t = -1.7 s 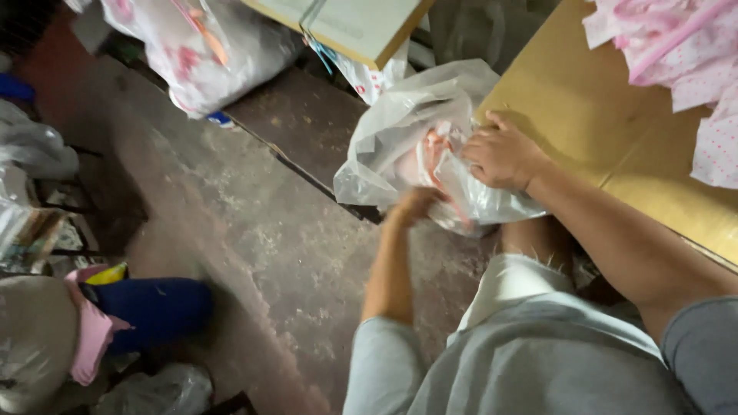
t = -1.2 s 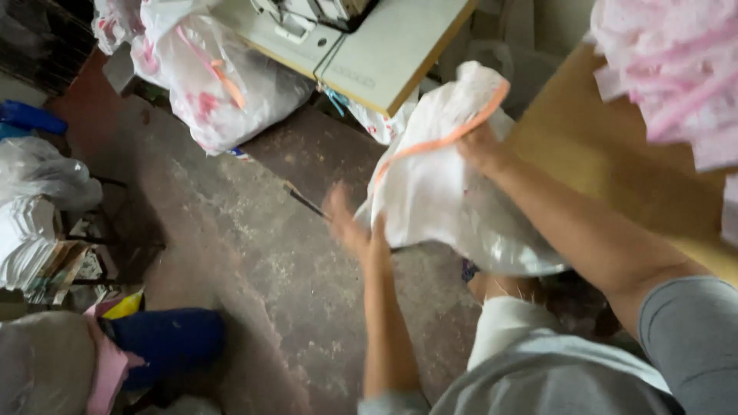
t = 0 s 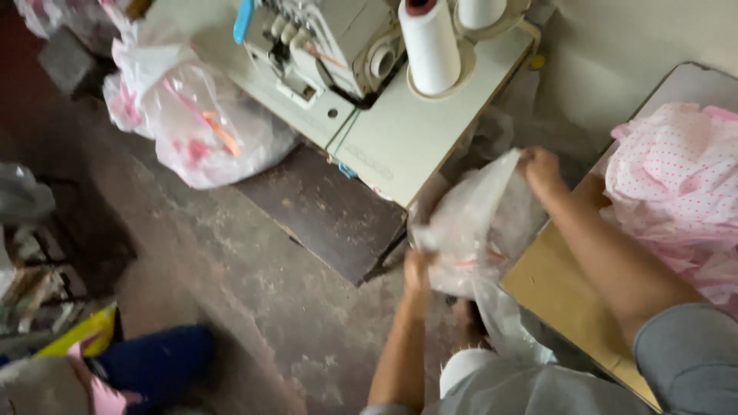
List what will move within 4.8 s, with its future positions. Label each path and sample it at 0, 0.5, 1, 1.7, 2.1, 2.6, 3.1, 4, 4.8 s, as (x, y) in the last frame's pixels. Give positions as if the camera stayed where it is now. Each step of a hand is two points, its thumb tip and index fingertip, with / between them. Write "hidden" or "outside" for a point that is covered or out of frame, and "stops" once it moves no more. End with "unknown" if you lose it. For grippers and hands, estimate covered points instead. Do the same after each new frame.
clear plastic bag: (479, 231) (482, 197) (468, 227) (468, 227) (468, 227) (468, 227) (475, 203) (467, 191) (451, 195)
pale yellow elastic band: hidden hidden hidden (463, 102) (410, 151) (388, 139) (388, 139) hidden (397, 118)
light blue fabric strip: hidden hidden hidden (432, 28) (363, 45) stops
left hand: (422, 254)/(418, 243) (397, 179)/(397, 185) (406, 259)/(422, 258) (462, 183)/(457, 165) (382, 212)/(386, 207) (362, 199)/(364, 193) (410, 207)/(413, 205) (382, 180)/(372, 152) (375, 133)/(376, 128)
right hand: (522, 159)/(519, 155) (499, 86)/(504, 79) (527, 47)/(527, 40) (437, 122)/(442, 130) (416, 190)/(416, 195) (467, 224)/(459, 215) (488, 90)/(489, 85) (419, 150)/(410, 119) (396, 163)/(384, 150)

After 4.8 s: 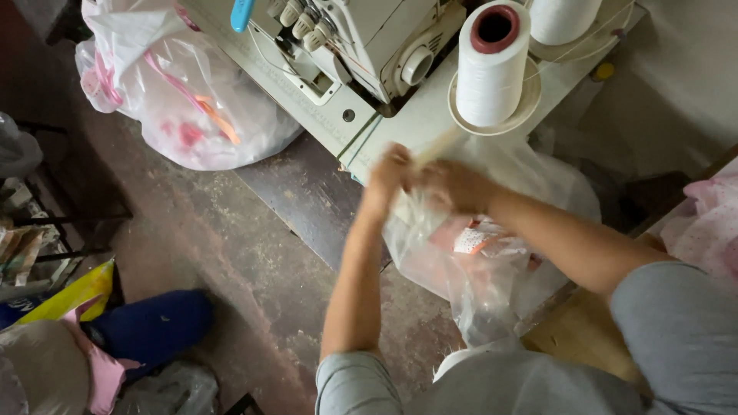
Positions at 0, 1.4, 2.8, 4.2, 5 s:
clear plastic bag: (484, 236) (515, 229) (511, 228) (509, 195) (454, 181)
pale yellow elastic band: (436, 150) (461, 162) (443, 117) (591, 302) (591, 302)
bunch of pink-trimmed dotted garments: (706, 225) (706, 225) hidden outside (567, 262)
left hand: (409, 172)/(410, 164) (448, 206)/(461, 199) (423, 159)/(426, 152) (514, 313)/(522, 301) (479, 256)/(478, 236)
right hand: (427, 203)/(414, 182) (503, 100)/(515, 69) (449, 162)/(453, 155) outside (610, 285)/(644, 230)

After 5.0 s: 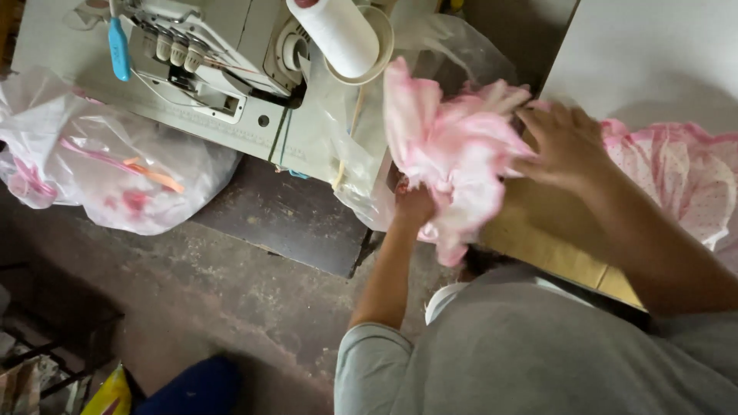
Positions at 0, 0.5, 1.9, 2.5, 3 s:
clear plastic bag: (386, 150) (418, 140) (429, 148) (438, 147) (442, 140)
bunch of pink-trimmed dotted garments: (455, 156) (447, 157) (438, 158) (447, 161) (447, 161)
left hand: (428, 202)/(420, 185) (445, 227)/(440, 218) (462, 240)/(467, 235) (486, 209)/(491, 208) (493, 210)/(495, 225)
right hand: (505, 162)/(512, 108) (466, 171)/(460, 149) (449, 180)/(455, 181) (488, 149)/(479, 136) (488, 130)/(492, 123)

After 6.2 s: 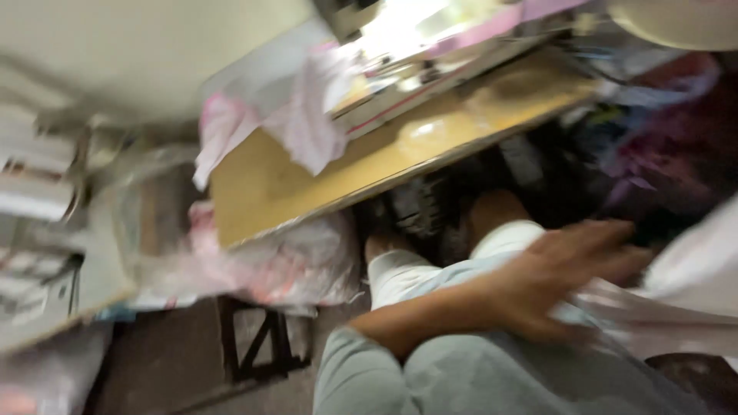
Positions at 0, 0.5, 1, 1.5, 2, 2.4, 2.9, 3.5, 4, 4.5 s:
stack of pale pink fabric panels: hidden (381, 180) (244, 175) (224, 172) (228, 165) stops
pink dotted fabric panel: hidden hidden hidden hidden (262, 182) (349, 209) (315, 179) (315, 172) (330, 171) (338, 169)
left hand: (594, 325)/(621, 239) (375, 270)/(349, 253) (223, 225)/(195, 204) (276, 225)/(273, 219) (254, 224)/(257, 215) (291, 136)/(290, 126) (354, 113)/(348, 94) (353, 104)/(348, 86) (353, 103)/(359, 92) (350, 114)/(356, 97)

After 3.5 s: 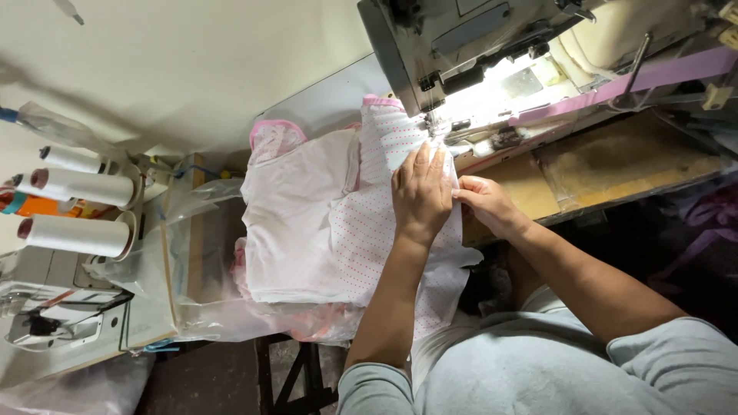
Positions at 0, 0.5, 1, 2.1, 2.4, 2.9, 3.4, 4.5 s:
pink dotted fabric panel: (392, 236) (410, 235) (417, 232) (420, 217) (430, 205) (420, 197) (411, 190) (394, 175)
left hand: (446, 172)/(441, 149) (443, 166)/(451, 154) (437, 176)/(447, 159) (432, 191)/(442, 179) (418, 243)/(423, 241) (389, 163)/(399, 158) (425, 158)/(416, 136) (443, 168)/(438, 149)
right hand: (451, 190)/(455, 196) (438, 184)/(453, 183) (438, 190)/(450, 183) (457, 190)/(456, 189) (457, 190)/(462, 194) (443, 176)/(445, 173) (436, 174)/(435, 173) (449, 187)/(458, 160)

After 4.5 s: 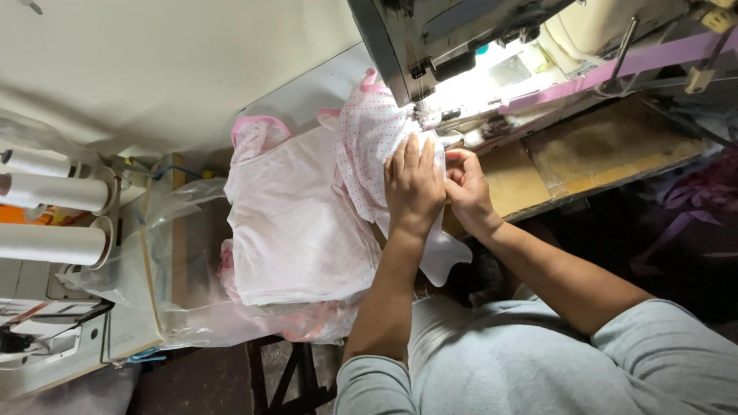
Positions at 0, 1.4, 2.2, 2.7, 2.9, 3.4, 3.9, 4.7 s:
pink dotted fabric panel: (386, 167) (414, 170) (399, 144) (363, 137) (358, 135) (364, 133) stops
pink dotted fabric panel: hidden hidden hidden hidden hidden (313, 229) (358, 277) (386, 228)
left hand: (435, 159)/(430, 140) (407, 207)/(411, 202) (426, 170)/(425, 147) (410, 129)/(392, 110) (396, 126)/(373, 106) (348, 257)/(346, 260) (323, 336)/(334, 312) (444, 167)/(436, 142)
right hand: (441, 179)/(449, 152) (446, 165)/(449, 173) (426, 186)/(428, 181) (430, 166)/(427, 170) (438, 173)/(438, 180) (372, 225)/(358, 221) (428, 284)/(425, 281) (437, 190)/(434, 189)

